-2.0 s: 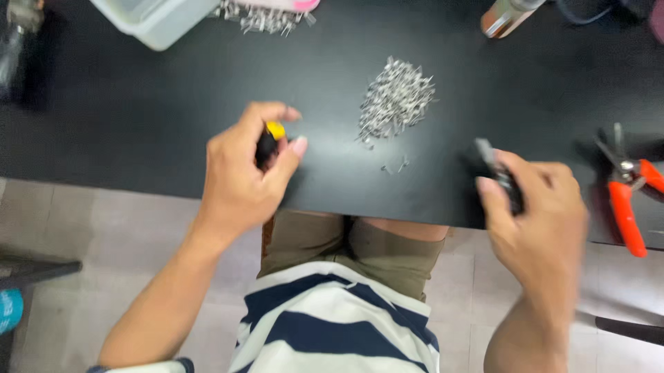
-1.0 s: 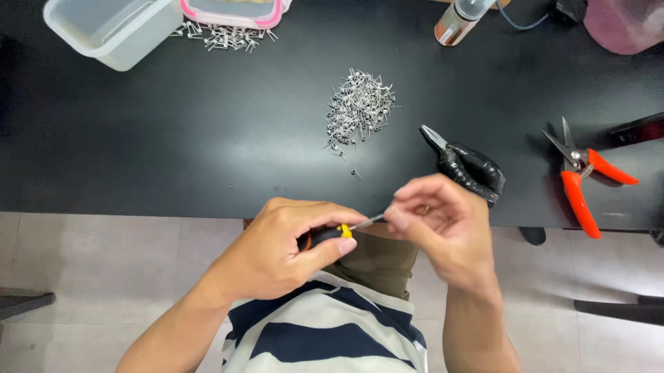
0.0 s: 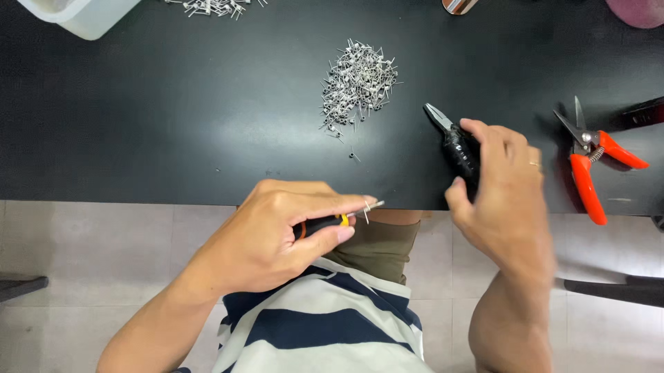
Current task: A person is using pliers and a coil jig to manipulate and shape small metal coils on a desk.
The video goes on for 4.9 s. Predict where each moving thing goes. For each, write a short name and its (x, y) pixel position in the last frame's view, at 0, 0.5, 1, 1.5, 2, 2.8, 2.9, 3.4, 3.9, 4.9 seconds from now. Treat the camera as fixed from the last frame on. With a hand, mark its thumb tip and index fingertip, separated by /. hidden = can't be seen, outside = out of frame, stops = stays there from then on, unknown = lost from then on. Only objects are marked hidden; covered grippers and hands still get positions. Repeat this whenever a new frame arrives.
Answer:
black and yellow screwdriver-style coil jig: (337, 221) (331, 197) (335, 200) (331, 203) (331, 202) (332, 210) (333, 213) (330, 212) (324, 206) (288, 218)
pliers with black taped handles: (458, 148) (412, 210) (407, 216) (406, 221) (421, 226) (417, 226) (415, 222) (412, 228) (414, 226) (410, 231)
small metal wire coil: (367, 208) (358, 169) (363, 174) (362, 179) (364, 177) (367, 196) (368, 202) (360, 199) (352, 197) (341, 202)
left hand: (348, 227)/(375, 203) (344, 205)/(363, 162) (347, 210)/(361, 165) (339, 212)/(358, 167) (344, 205)/(353, 171) (343, 215)/(358, 188) (340, 223)/(360, 200) (340, 215)/(352, 193) (335, 216)/(348, 202) (325, 201)/(333, 205)
right hand: (461, 185)/(464, 124) (400, 206)/(406, 170) (409, 207)/(402, 177) (400, 205)/(401, 183) (422, 214)/(415, 194) (430, 206)/(407, 193) (419, 206)/(403, 191) (414, 213)/(400, 196) (424, 218)/(397, 196) (414, 224)/(391, 200)

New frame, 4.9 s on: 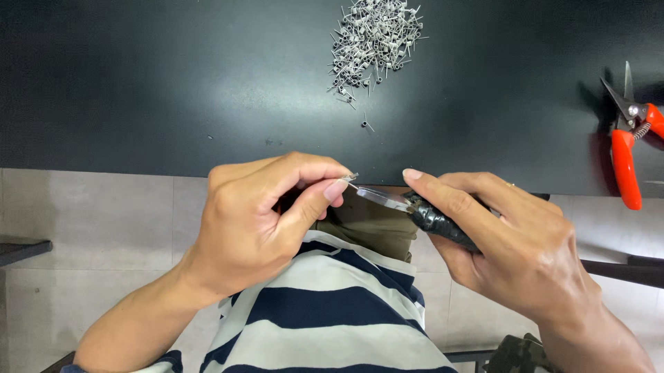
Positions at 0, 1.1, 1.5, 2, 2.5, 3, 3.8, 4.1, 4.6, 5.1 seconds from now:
pliers with black taped handles: (433, 217) (453, 271) (449, 273) (447, 275) (458, 266) (464, 252) (454, 262) (452, 267) (445, 266) (458, 267)
small metal wire coil: (351, 178) (343, 292) (345, 305) (345, 299) (343, 280) (345, 283) (351, 279) (344, 286) (350, 300) (353, 291)
left hand: (334, 179)/(344, 184) (346, 284)/(344, 273) (344, 287)/(345, 283) (336, 282)/(344, 280) (337, 260)/(342, 260) (342, 262)/(341, 264) (350, 262)/(340, 263) (333, 253)/(335, 267) (353, 302)/(348, 285) (353, 280)/(350, 275)
right hand: (435, 207)/(411, 179) (413, 267)/(402, 247) (415, 249)/(389, 250) (420, 266)/(391, 247) (449, 243)/(400, 239) (453, 229)/(427, 209) (428, 239)/(398, 233) (433, 233)/(394, 239) (413, 257)/(387, 251) (444, 242)/(395, 244)

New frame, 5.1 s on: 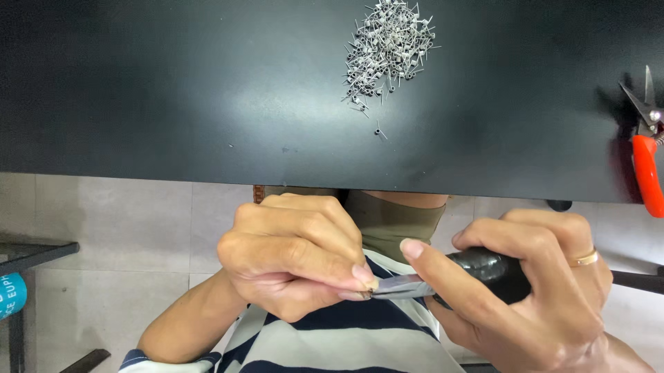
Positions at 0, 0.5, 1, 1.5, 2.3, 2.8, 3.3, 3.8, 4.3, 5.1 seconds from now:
black and yellow screwdriver-style coil jig: hidden hidden hidden hidden (353, 231) (333, 204) (337, 187) (336, 192) (334, 195) (354, 212)
pliers with black taped handles: (472, 273) (471, 266) (472, 267) (471, 273) (444, 220) (448, 232) (371, 249) (368, 247) (377, 251) (432, 222)
small metal wire coil: (367, 294) (369, 285) (365, 295) (366, 294) (395, 228) (371, 204) (374, 183) (371, 189) (369, 194) (391, 212)
left hand: (368, 283)/(365, 278) (369, 267)/(364, 270) (369, 281)/(362, 279) (369, 277)/(363, 277) (364, 242)/(400, 228) (348, 217)/(371, 204) (356, 195)/(371, 183) (356, 198)/(368, 196) (353, 207)/(367, 200) (373, 225)/(395, 218)
right hand: (458, 248)/(409, 249) (467, 245)/(411, 241) (470, 245)/(409, 244) (466, 248)/(413, 248) (419, 231)/(423, 203) (428, 235)/(419, 212) (368, 251)/(338, 230) (361, 250)/(339, 233) (375, 256)/(348, 237) (422, 229)/(410, 203)

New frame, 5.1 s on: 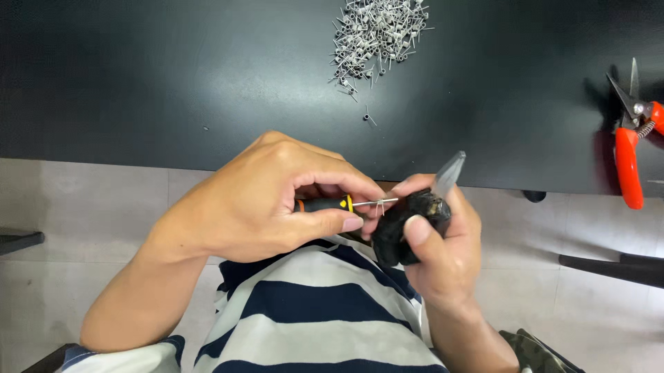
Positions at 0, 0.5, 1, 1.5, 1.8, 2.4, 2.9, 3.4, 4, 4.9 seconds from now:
black and yellow screwdriver-style coil jig: (341, 204) (290, 160) (201, 92) (192, 27) (233, 54) (309, 99) (363, 220) (376, 241) (342, 167) (349, 164)
pliers with black taped handles: (422, 214) (419, 214) (408, 233) (502, 230) (531, 121) (536, 109) (536, 109) (536, 109) (520, 98) (431, 187)
small metal wire coil: (380, 204) (326, 158) (282, 97) hidden hidden hidden hidden hidden hidden hidden
small metal wire coil: (366, 117) (366, 117) (366, 117) (366, 117) (366, 117) (390, 163) (413, 208) (417, 241) (386, 146) (383, 135)
left hand: (361, 218)/(384, 210) (310, 181)/(331, 155) (219, 105)/(235, 82) (200, 47)/(193, 6) (252, 62)/(256, 24) (323, 108)/(334, 92) (381, 236)/(393, 223) (394, 261)/(420, 237) (360, 177)/(399, 136) (361, 174)/(396, 119)
right hand: (412, 222)/(398, 194) (412, 217)/(403, 193) (389, 237)/(385, 217) (489, 236)/(477, 207) (509, 129)/(518, 94) (367, 119)/(374, 120) (410, 204)/(432, 166) (412, 230)/(418, 228) (520, 138)/(534, 69) (427, 175)/(429, 135)

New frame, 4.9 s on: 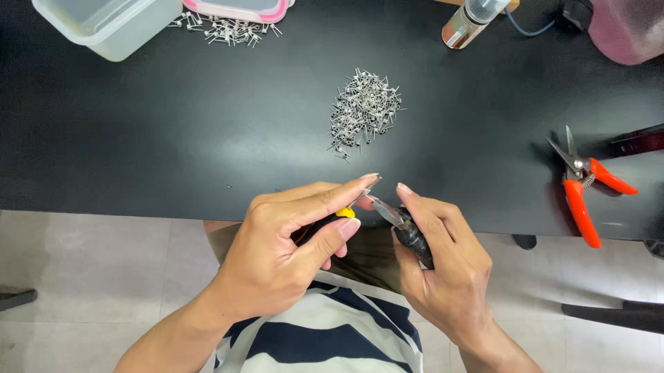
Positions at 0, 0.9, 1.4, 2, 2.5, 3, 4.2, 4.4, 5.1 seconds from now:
black and yellow screwdriver-style coil jig: (341, 214) (338, 228) (346, 220) (342, 223) (343, 221) (338, 225) (300, 230) (298, 232) hidden
pliers with black taped handles: (409, 232) (422, 241) (423, 246) (421, 246) (417, 246) (422, 247) (421, 253) (419, 257) (405, 274)
small metal wire coil: (366, 193) (370, 213) (367, 203) (367, 208) (363, 204) (362, 211) (355, 224) (353, 224) (342, 230)
left hand: (351, 222)/(374, 182) (348, 235)/(369, 210) (348, 220)/(361, 192) (350, 226)/(363, 200) (348, 225)/(361, 197) (355, 238)/(366, 202) (344, 227)/(350, 231) (340, 225)/(349, 229) (332, 225)/(337, 222)
right hand: (405, 223)/(402, 192) (417, 230)/(409, 209) (417, 245)/(408, 217) (423, 243)/(410, 215) (411, 253)/(401, 218) (425, 243)/(406, 215) (437, 247)/(403, 222) (434, 253)/(403, 225) (413, 290)/(395, 229)

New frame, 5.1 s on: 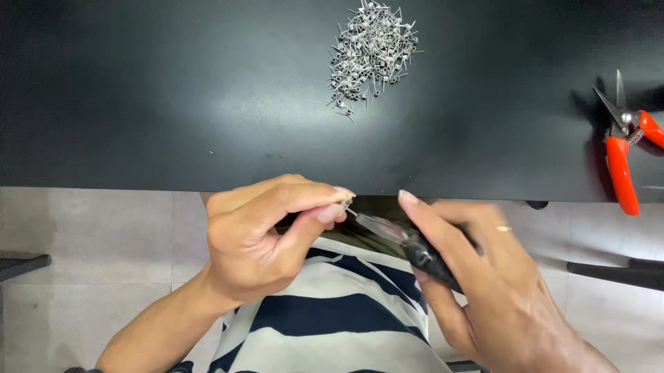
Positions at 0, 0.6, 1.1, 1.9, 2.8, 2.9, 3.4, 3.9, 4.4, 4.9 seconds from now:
pliers with black taped handles: (420, 252) (446, 271) (439, 278) (446, 274) (452, 272) (448, 281) (442, 278) (434, 277) (447, 278) (446, 272)
small metal wire coil: (347, 204) (337, 294) (342, 297) (338, 294) (342, 306) (343, 305) (341, 306) (342, 311) (344, 302) (349, 293)
left hand: (335, 199)/(341, 196) (335, 289)/(336, 276) (336, 282)/(340, 279) (331, 273)/(335, 275) (337, 290)/(335, 295) (335, 288)/(336, 293) (325, 287)/(332, 291) (339, 300)/(341, 297) (346, 290)/(340, 289) (346, 280)/(343, 280)
right hand: (428, 268)/(411, 201) (423, 247)/(391, 248) (411, 261)/(385, 248) (435, 253)/(391, 245) (421, 261)/(400, 244) (414, 283)/(394, 258) (421, 251)/(384, 253) (403, 270)/(376, 264) (423, 256)/(384, 255) (429, 251)/(388, 245)

